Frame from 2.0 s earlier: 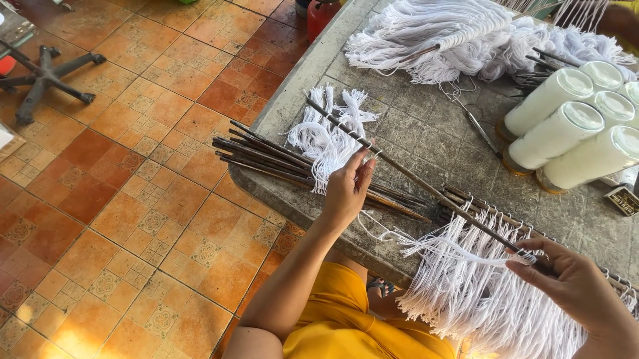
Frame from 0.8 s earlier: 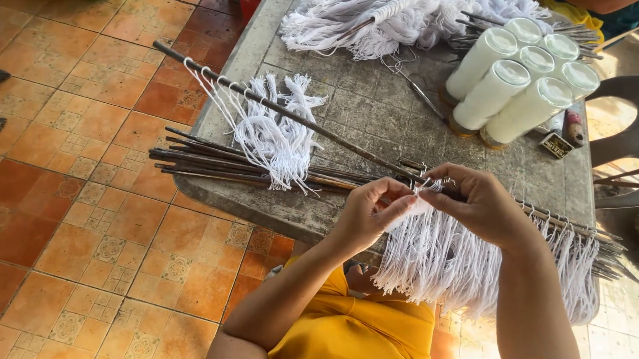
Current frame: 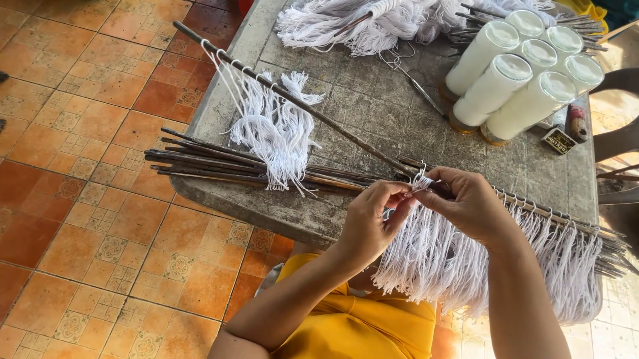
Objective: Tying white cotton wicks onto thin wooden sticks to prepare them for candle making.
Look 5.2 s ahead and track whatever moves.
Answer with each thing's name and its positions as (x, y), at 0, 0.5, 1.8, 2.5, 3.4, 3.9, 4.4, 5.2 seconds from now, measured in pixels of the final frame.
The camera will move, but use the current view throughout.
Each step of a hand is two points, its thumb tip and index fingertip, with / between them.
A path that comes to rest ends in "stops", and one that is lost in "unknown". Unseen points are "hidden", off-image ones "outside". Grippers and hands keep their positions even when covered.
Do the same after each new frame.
thin dark wooden stick: (321, 118) (321, 128) (321, 142) (326, 146) (331, 151) (350, 115) (319, 136) (325, 140)
bunch of white cotton wicks: (411, 195) (401, 206) (381, 199) (373, 202) (381, 202) (407, 207) (414, 199) (377, 194)
left hand: (411, 204)/(407, 193) (376, 178)/(381, 176) (336, 167)/(345, 165) (309, 159)/(315, 171) (316, 160)/(318, 141) (332, 245)/(324, 259) (415, 209)/(417, 199) (314, 162)/(323, 157)
right hand: (417, 199)/(418, 189) (420, 206)/(420, 198) (421, 214)/(422, 214) (424, 216)/(421, 212) (429, 213)/(426, 202) (456, 190)/(459, 183) (433, 206)/(429, 196) (428, 208)/(426, 202)

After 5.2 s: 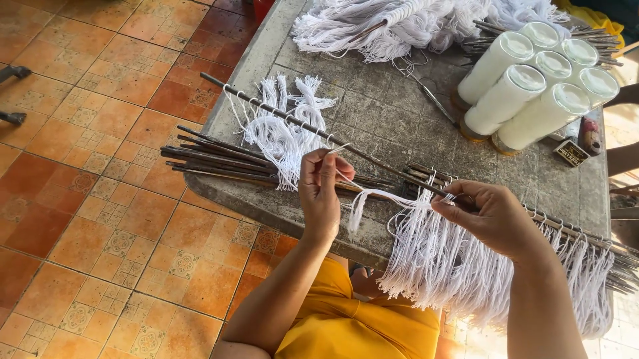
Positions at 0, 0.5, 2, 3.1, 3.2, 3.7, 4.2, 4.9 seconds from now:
thin dark wooden stick: (339, 143) (321, 148) (325, 145) (318, 144) (319, 143) (342, 141) (328, 148) (344, 156)
bunch of white cotton wicks: (389, 197) (411, 203) (394, 212) (389, 211) (388, 212) (347, 185) (340, 189) (341, 185)
left hand: (329, 162)/(338, 159) (407, 206)/(410, 200) (371, 191)/(379, 191) (372, 195)/(379, 199) (371, 199)/(377, 209) (358, 303)/(343, 308) (373, 301)/(366, 294) (328, 190)/(321, 156)
right hand: (440, 213)/(438, 208) (428, 215)/(422, 205) (426, 215)/(423, 205) (415, 213)/(414, 200) (422, 209)/(415, 191) (459, 194)/(444, 184) (444, 202)/(442, 203) (448, 198)/(446, 209)

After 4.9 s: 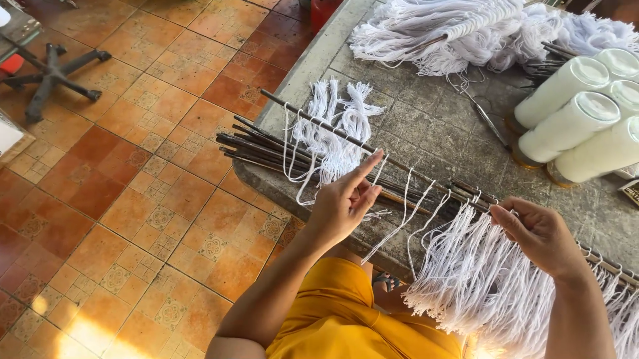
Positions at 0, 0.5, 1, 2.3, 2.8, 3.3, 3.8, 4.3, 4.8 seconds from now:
thin dark wooden stick: (391, 162) (392, 164) (393, 165) (413, 175) (569, 314) outside (614, 253) (594, 243) (565, 238)
bunch of white cotton wicks: (384, 189) (378, 189) (380, 193) (394, 194) (532, 317) (601, 353) (568, 299) (554, 292) (534, 288)
left hand: (375, 190)/(374, 156) (348, 170)/(331, 136) (327, 161)/(309, 127) (450, 238)/(466, 203) (485, 272)/(539, 249) (598, 283)/(618, 281) (542, 225)/(546, 221) (556, 245)/(566, 221) (464, 229)/(470, 202)
right hand: (496, 216)/(491, 228) (497, 216)/(492, 230) (495, 217)/(491, 231) (524, 228)/(509, 239) outside outside (608, 265)/outside (581, 260)/(617, 249) (544, 240)/(575, 230)

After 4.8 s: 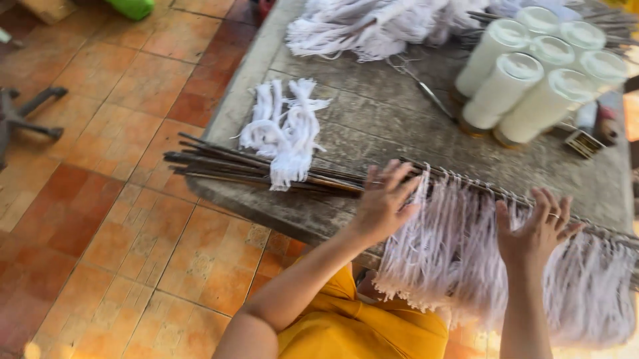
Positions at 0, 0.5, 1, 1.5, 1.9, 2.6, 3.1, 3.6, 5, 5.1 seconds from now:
thin dark wooden stick: hidden hidden (269, 159) (304, 134) (306, 113) (312, 83) (330, 84) (341, 101) (332, 145) (325, 146)
bunch of white cotton wicks: (278, 148) (278, 148) (278, 148) (300, 163) (364, 210) (422, 193) (419, 208) (415, 224) (404, 238) (404, 236)
left hand: (418, 205)/(419, 178) (259, 176)/(267, 170) (273, 184)/(278, 186) (253, 145)/(270, 134) (401, 210)/(403, 216) (417, 199)/(418, 173) (406, 200)/(413, 208) (407, 218)/(417, 204) (387, 200)/(392, 173) (411, 220)/(416, 193)
right hand: (497, 205)/(527, 191) (320, 191)/(324, 183) (327, 182)/(330, 175) (418, 216)/(405, 197) (397, 193)/(401, 182) (424, 193)/(421, 181) (418, 193)/(424, 185) (424, 203)/(430, 205) (435, 228)/(433, 214) (432, 229)/(429, 213)

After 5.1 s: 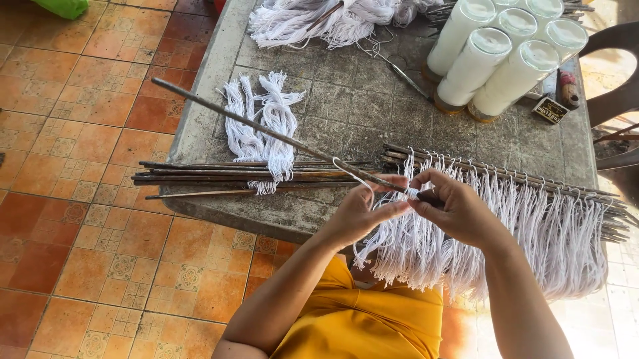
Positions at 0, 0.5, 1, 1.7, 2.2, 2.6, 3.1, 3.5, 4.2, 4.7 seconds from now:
thin dark wooden stick: (300, 146) (324, 149) (337, 157) (388, 184) (391, 180) (394, 185) (393, 178) (299, 134) (299, 113) (301, 120)
bunch of white cotton wicks: (389, 221) (397, 220) (395, 223) (422, 236) (423, 236) (425, 239) (422, 242) (402, 222) (398, 204) (393, 208)
left hand: (398, 206)/(399, 179) (372, 194)/(378, 180) (353, 181)/(362, 195) (253, 147)/(269, 159) (253, 148)/(271, 159) (270, 163)/(283, 167) (250, 166)/(245, 153) (401, 222)/(402, 199) (388, 204)/(396, 208) (386, 204)/(394, 209)
right hand: (417, 211)/(413, 196) (437, 213)/(435, 201) (449, 218)/(445, 207) (488, 238)/(484, 233) (490, 235)/(486, 230) (492, 234)/(488, 225) (487, 237)/(481, 232) (421, 219)/(417, 215) (413, 203)/(411, 192) (409, 210)/(406, 190)

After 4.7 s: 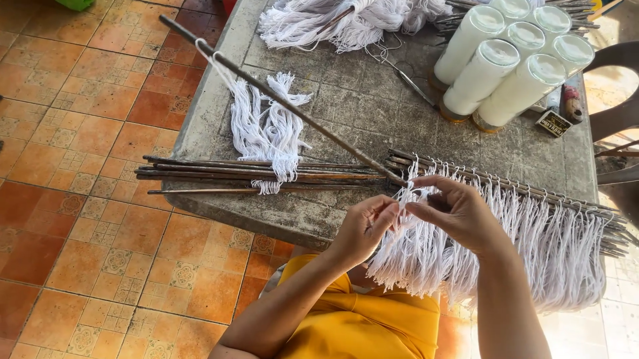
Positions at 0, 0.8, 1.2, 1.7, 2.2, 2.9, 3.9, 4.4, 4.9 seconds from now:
thin dark wooden stick: (312, 122) (322, 117) (323, 118) (318, 143) (316, 149) (314, 151) (353, 176) (365, 144) (302, 123)
bunch of white cotton wicks: (399, 214) (401, 212) (399, 213) (388, 214) (390, 223) (390, 224) (397, 244) (393, 224) (393, 210)
left hand: (393, 210)/(400, 215) (376, 187)/(382, 188) (401, 203)/(399, 201) (357, 182)/(363, 188) (373, 195)/(364, 178) (383, 211)/(379, 191) (265, 157)/(262, 130) (287, 186)/(302, 198) (392, 233)/(390, 212)
right hand: (416, 216)/(414, 196) (420, 208)/(420, 208) (415, 213)/(412, 195) (420, 217)/(418, 214) (418, 218)/(417, 213) (419, 224)/(415, 221) (454, 240)/(445, 230) (463, 221)/(454, 212) (421, 205)/(413, 199)

